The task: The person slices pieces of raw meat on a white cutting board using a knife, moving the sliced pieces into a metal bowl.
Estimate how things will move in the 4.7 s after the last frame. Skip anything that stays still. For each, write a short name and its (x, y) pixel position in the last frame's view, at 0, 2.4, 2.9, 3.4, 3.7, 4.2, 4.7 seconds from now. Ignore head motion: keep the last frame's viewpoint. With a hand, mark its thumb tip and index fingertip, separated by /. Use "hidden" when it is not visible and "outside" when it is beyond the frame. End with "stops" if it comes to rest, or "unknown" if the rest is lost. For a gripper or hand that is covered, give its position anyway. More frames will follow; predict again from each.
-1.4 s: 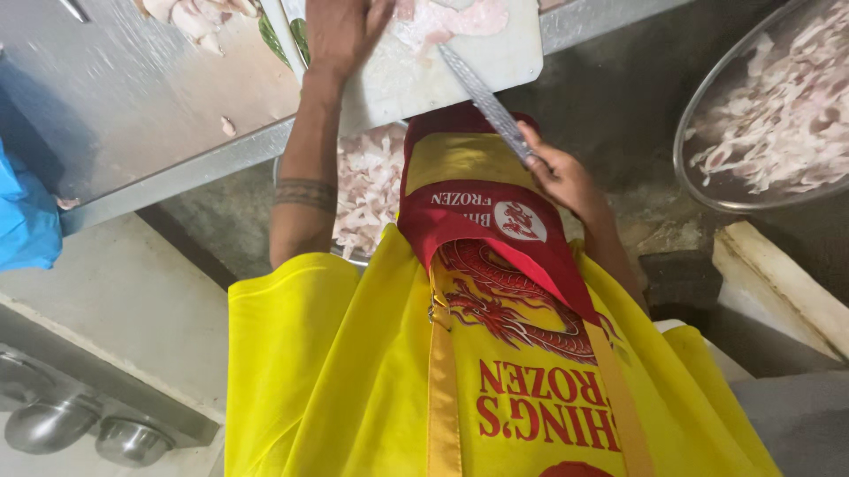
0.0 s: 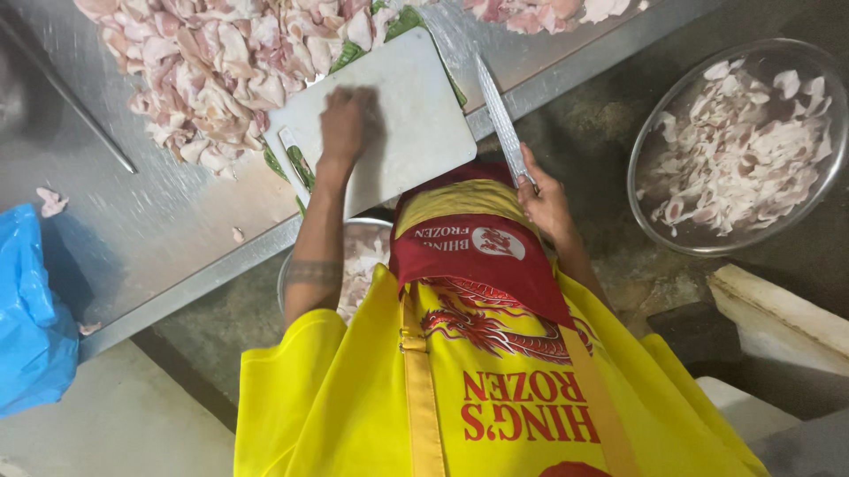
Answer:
steel kitchen knife: (508, 136) (395, 142) (408, 162) (427, 175) (458, 140) (378, 144) (491, 95)
raw pink meat piece: (362, 106) hidden hidden (347, 98) (348, 100) (348, 100) (395, 52)
right hand: (518, 179)/(522, 143) (403, 160)/(395, 122) (429, 194)/(419, 158) (459, 202)/(446, 175) (478, 180)/(472, 148) (426, 179)/(400, 146) (504, 146)/(507, 107)

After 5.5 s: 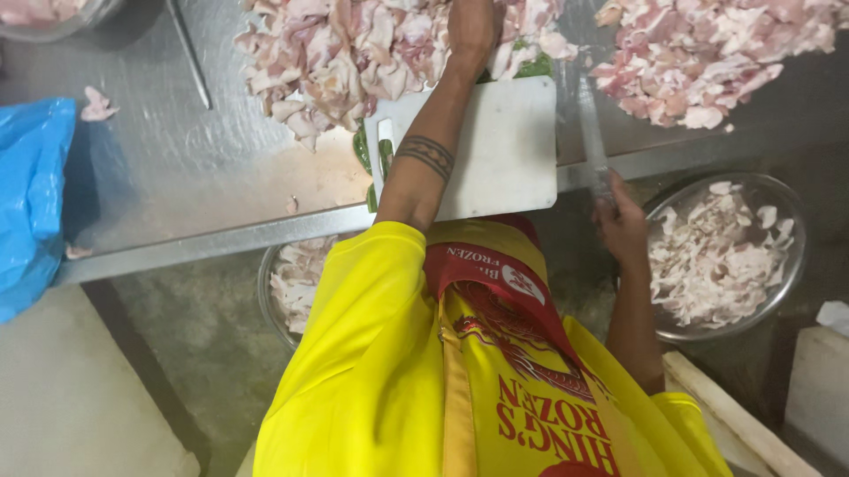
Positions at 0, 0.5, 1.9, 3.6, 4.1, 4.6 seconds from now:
steel kitchen knife: (596, 152) (547, 178) (522, 182) (484, 186) (474, 183) (474, 181)
left hand: (497, 7)/(487, 9) outside (462, 130)/(464, 119) (485, 110)/(472, 86) unknown
right hand: (599, 203)/(610, 169) (553, 225)/(561, 194) (529, 220)/(534, 190) (492, 220)/(494, 187) (476, 209)/(483, 177) (475, 207)/(482, 176)

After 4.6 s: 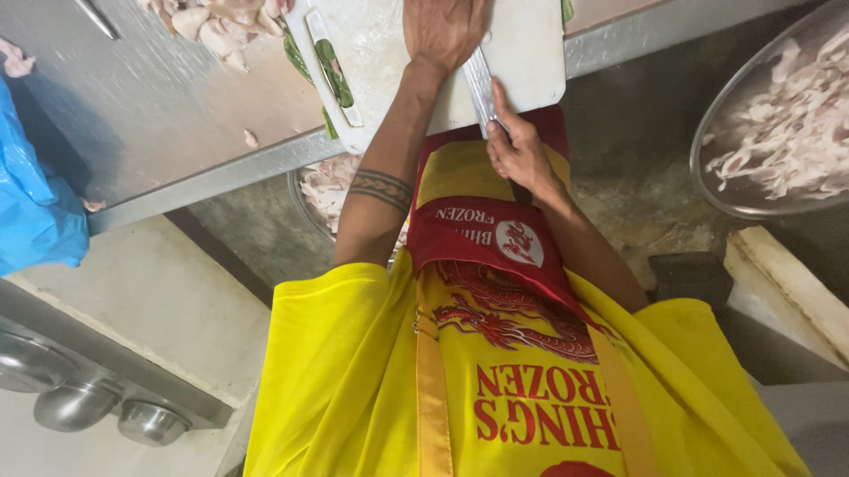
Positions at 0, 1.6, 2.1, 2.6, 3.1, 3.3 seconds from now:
steel kitchen knife: (482, 93) (503, 130) (573, 44) (612, 35) (598, 61) (600, 50)
left hand: outside/(468, 9) (457, 28)/outside (422, 64)/(393, 38) outside unknown
right hand: (488, 129)/(493, 82) (541, 169)/(529, 131) (584, 109)/(590, 62) (613, 99)/(631, 55) (604, 123)/(617, 80) (600, 115)/(613, 72)

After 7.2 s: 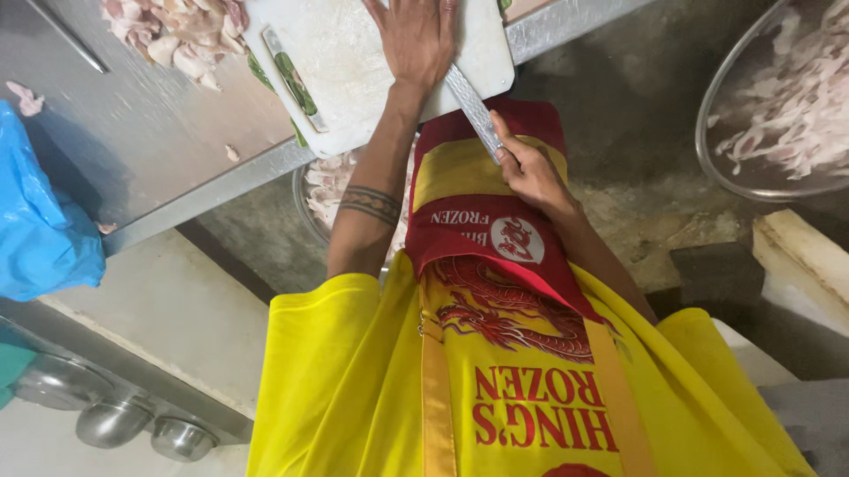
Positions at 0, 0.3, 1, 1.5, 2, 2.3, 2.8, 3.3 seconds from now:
steel kitchen knife: (476, 113) (472, 99) (485, 117) (544, 110) (526, 69) (540, 70) (556, 58) (561, 49)
raw pink meat piece: hidden hidden hidden (376, 72) (459, 9) outside outside (449, 20)
right hand: (498, 153)/(493, 109) (489, 138)/(485, 91) (512, 155)/(505, 114) (566, 168)/(566, 128) (547, 128)/(547, 80) (556, 124)/(558, 77) (568, 123)/(573, 76) (573, 113)/(580, 64)

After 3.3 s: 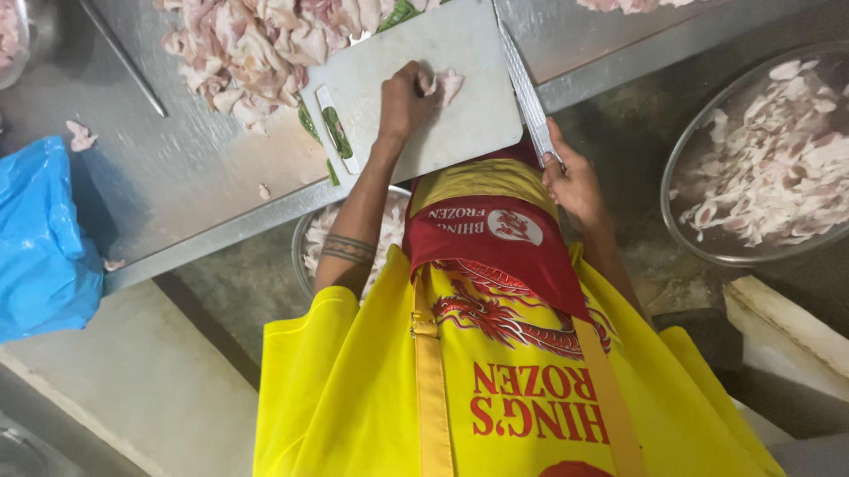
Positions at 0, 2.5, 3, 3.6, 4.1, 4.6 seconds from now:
steel kitchen knife: (532, 109) (469, 124) (466, 127) (461, 126) (469, 143) (485, 176)
left hand: (442, 86)/(425, 87) (461, 57)/(451, 66) (455, 58)/(447, 73) (451, 71)/(445, 87) (444, 79)/(440, 88) (450, 90)/(427, 87)
right hand: (544, 157)/(548, 121) (472, 149)/(477, 111) (476, 158)/(476, 118) (471, 153)/(469, 116) (489, 180)/(483, 141) (518, 206)/(509, 183)

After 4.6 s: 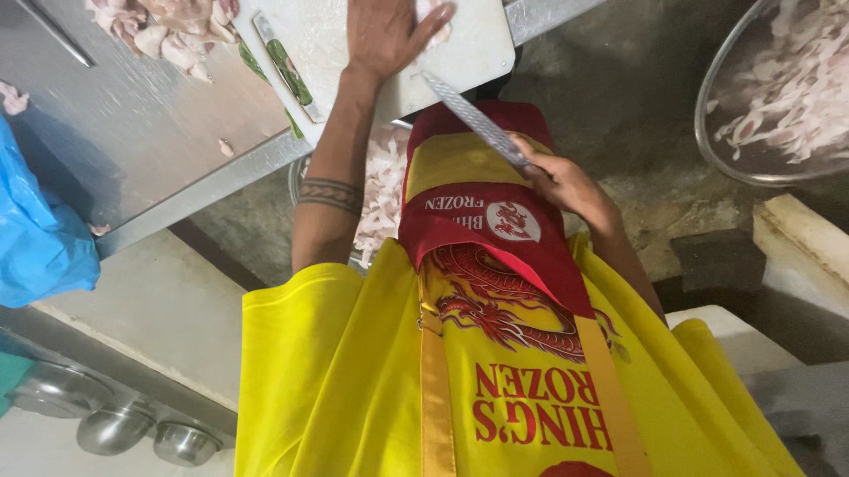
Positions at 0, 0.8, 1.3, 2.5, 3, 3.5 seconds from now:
steel kitchen knife: (487, 131) (516, 41) (537, 27) outside outside outside
raw pink meat piece: (435, 20) outside outside hidden hidden hidden
left hand: (441, 20)/(414, 15) outside outside outside outside outside
right hand: (525, 166)/(515, 138) (543, 102)/(541, 54) (556, 86)/(559, 38) (560, 65)/(568, 13) (540, 44)/outside (544, 57)/(546, 3)

